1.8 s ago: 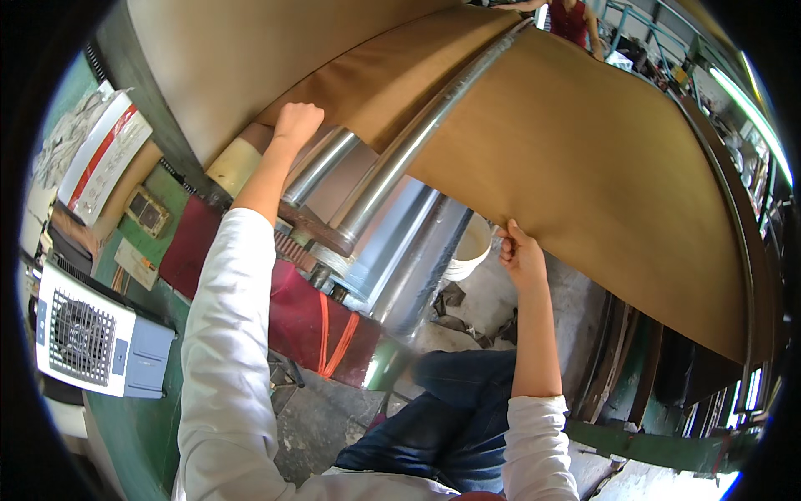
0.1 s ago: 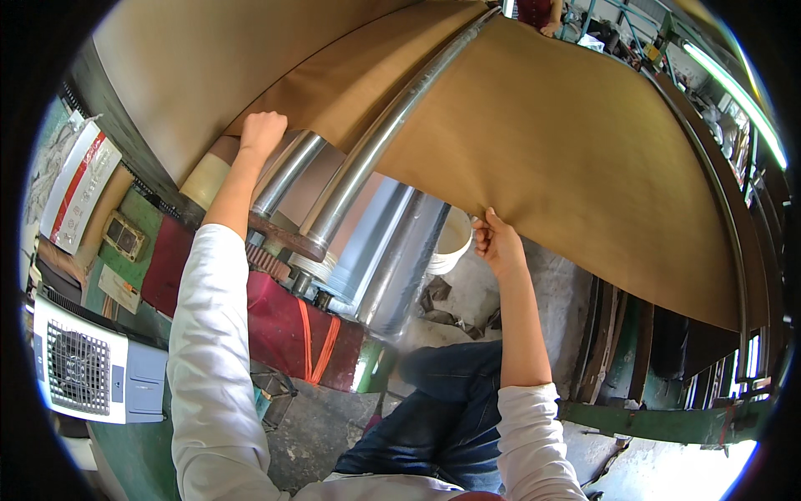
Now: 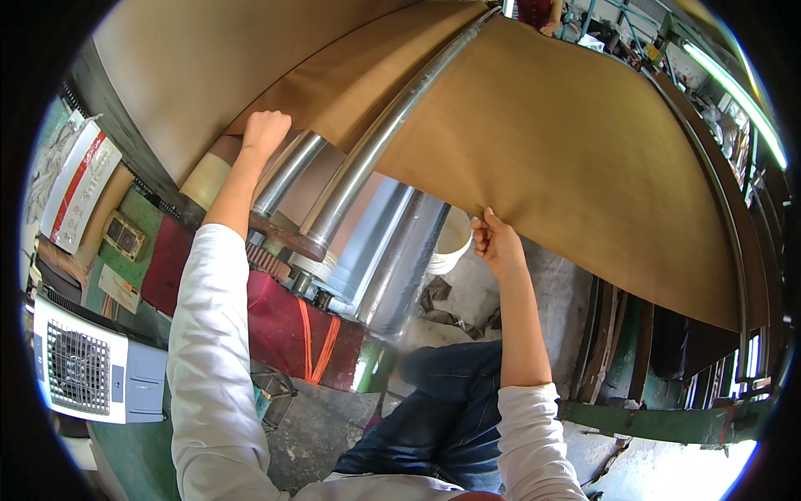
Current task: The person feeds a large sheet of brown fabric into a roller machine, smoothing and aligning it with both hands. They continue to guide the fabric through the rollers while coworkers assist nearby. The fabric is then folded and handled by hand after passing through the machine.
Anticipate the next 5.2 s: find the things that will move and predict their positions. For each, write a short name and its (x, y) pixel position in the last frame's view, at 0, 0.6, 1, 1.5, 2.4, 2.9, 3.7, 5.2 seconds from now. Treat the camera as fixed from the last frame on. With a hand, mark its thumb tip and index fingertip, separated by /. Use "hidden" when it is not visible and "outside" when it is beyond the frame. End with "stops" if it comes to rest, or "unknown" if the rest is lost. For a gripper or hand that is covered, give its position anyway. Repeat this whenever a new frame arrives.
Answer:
right hand: (490, 209)/(479, 227) (524, 213)/(516, 217) (508, 209)/(502, 217) (490, 208)/(484, 225) (509, 209)/(509, 217) (489, 207)/(489, 219) (528, 209)/(520, 220) (480, 205)/(460, 213)

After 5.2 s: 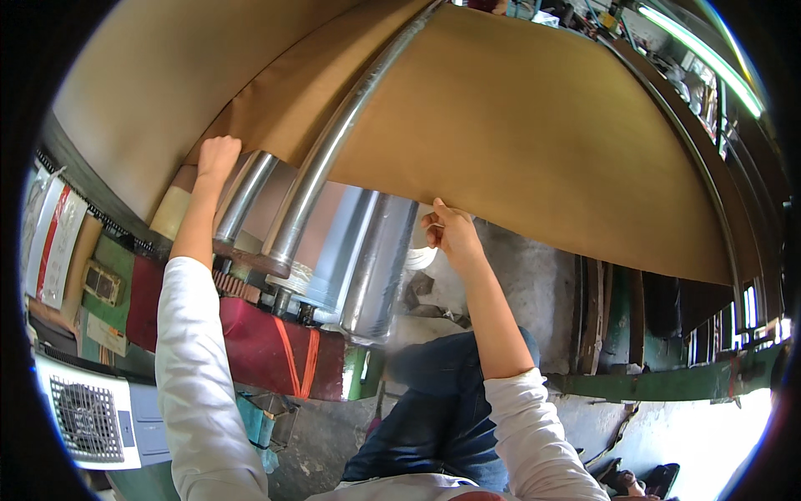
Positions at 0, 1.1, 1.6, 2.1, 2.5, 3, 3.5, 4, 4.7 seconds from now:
right hand: (442, 196)/(424, 207) (474, 190)/(469, 205) (452, 193)/(449, 214) (481, 195)/(471, 210) (467, 195)/(463, 212) (456, 195)/(446, 207) (493, 194)/(488, 206) (469, 195)/(464, 209) (491, 196)/(485, 205)

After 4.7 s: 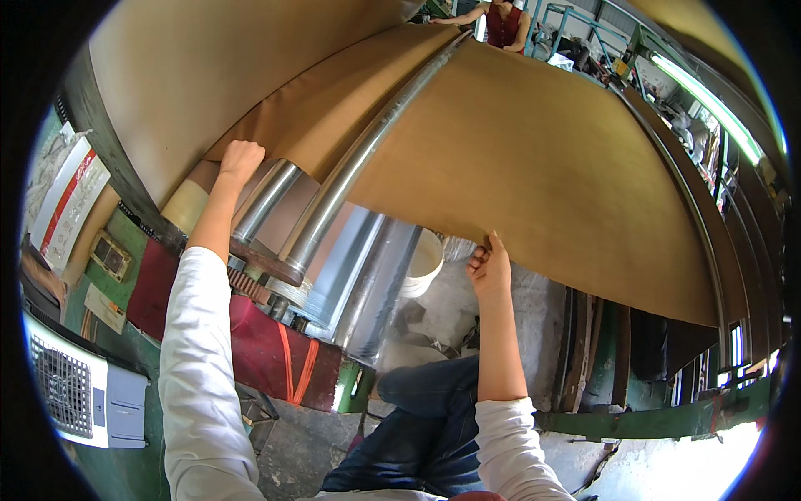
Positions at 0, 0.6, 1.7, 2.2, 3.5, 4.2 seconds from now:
large brown fabric sheet: (494, 148) (494, 147) (541, 165) (550, 178) (568, 181) (508, 154)
left hand: (251, 156)/(250, 160) (254, 155)/(254, 159) (248, 149)/(244, 150) (239, 141)/(236, 143) unknown
right hand: (492, 233)/(485, 240) (473, 227)/(463, 243) (455, 221)/(452, 223) (454, 225)/(444, 235) (466, 227)/(455, 239) (460, 232)/(455, 246)

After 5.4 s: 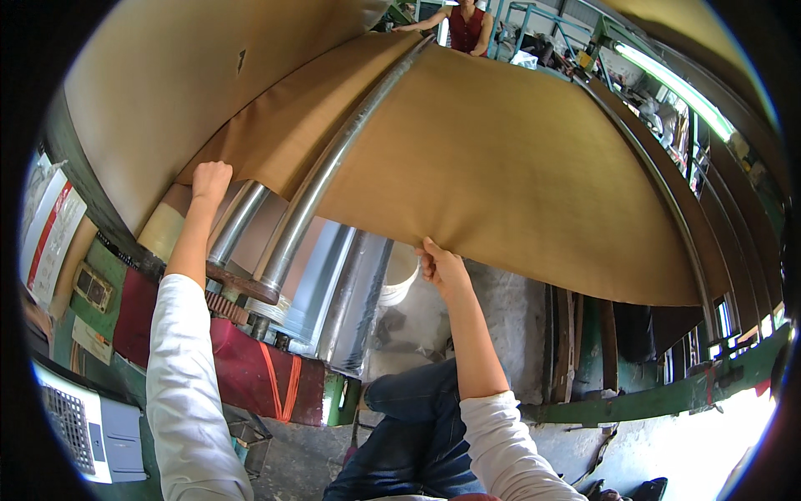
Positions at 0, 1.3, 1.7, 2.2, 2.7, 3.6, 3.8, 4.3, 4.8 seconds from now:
large brown fabric sheet: (459, 153) (457, 151) (448, 152) (455, 152) (466, 150) (489, 157) (488, 157) (473, 167) (460, 162)
left hand: (220, 173)/(220, 179) (216, 174)/(216, 180) (224, 174)/(225, 179) (208, 188)/(209, 188) (90, 339)/(66, 342) (99, 340)/(73, 326) (96, 343)/(75, 331) (100, 342)/(82, 331) (123, 361)/(94, 360)
right hand: (427, 238)/(422, 253) (430, 238)/(423, 252) (429, 237)/(421, 248) (450, 242)/(445, 249) (440, 237)/(432, 246) (462, 240)/(453, 244) (465, 240)/(456, 245) (466, 246)/(460, 253) (441, 237)/(436, 244)

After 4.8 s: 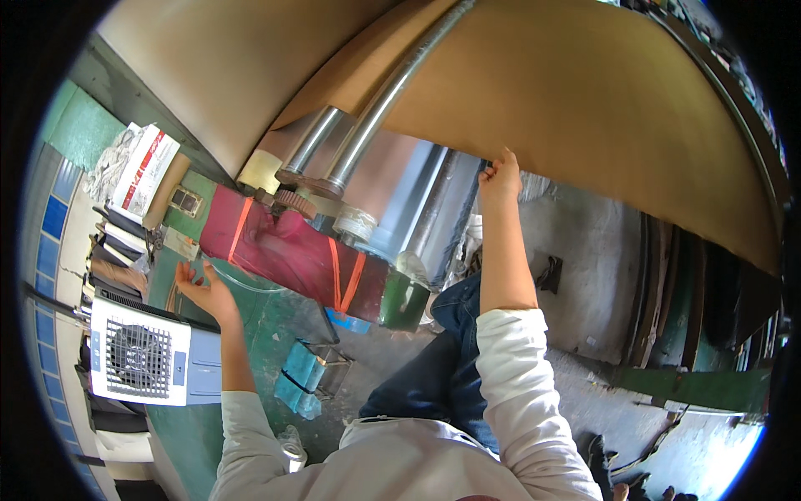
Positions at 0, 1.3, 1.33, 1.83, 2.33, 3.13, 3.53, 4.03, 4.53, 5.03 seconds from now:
large brown fabric sheet: (516, 78) (519, 73) (519, 75) (511, 73) (521, 75) (535, 74) (550, 77) (540, 75) (545, 79) (556, 86)
left hand: (205, 259)/(180, 261) (287, 151)/(277, 127) (300, 137)/(292, 115) (328, 121)/(337, 88) (330, 117)/(345, 87) (273, 104)/(279, 106) (286, 106)/(290, 107) (276, 113)/(282, 111) (283, 109)/(288, 107) (316, 114)/(321, 98)
right hand: (506, 149)/(502, 157) (535, 155)/(530, 166) (534, 155)/(529, 166) (533, 150)/(526, 155) (509, 151)/(506, 163) (464, 145)/(453, 159) (469, 145)/(460, 161) (492, 142)/(489, 151) (476, 142)/(467, 159) (476, 147)/(469, 160)

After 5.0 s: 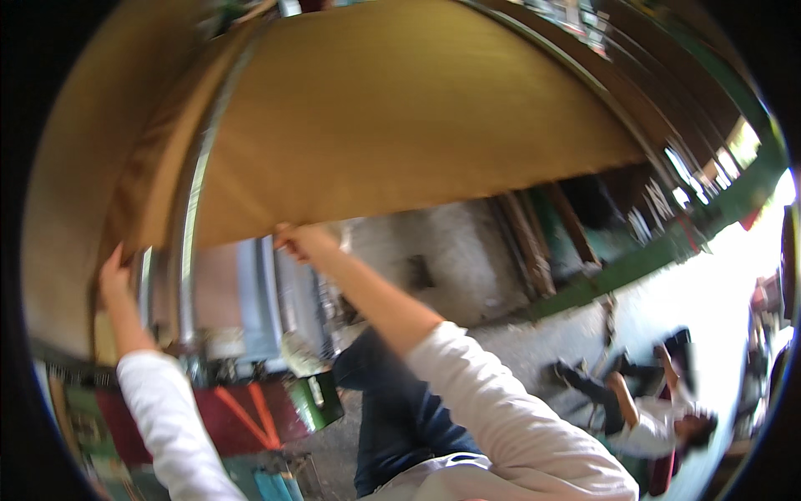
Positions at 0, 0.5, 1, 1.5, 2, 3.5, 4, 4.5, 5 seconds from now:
large brown fabric sheet: (332, 113) (285, 119) (287, 121) (284, 123) (279, 128) (286, 126) stops
left hand: (125, 265)/(122, 245) (101, 272)/(103, 269) (105, 268)/(110, 257) (101, 272)/(105, 267) (102, 277)/(107, 265) (101, 269)/(104, 263) (102, 273)/(109, 263) (102, 270)/(104, 269) (107, 261)/(111, 254)
right hand: (280, 224)/(281, 242) (307, 203)/(306, 214) (294, 211)/(298, 222) (281, 227)/(283, 241) (314, 207)/(315, 213) (309, 215)/(311, 218) stops

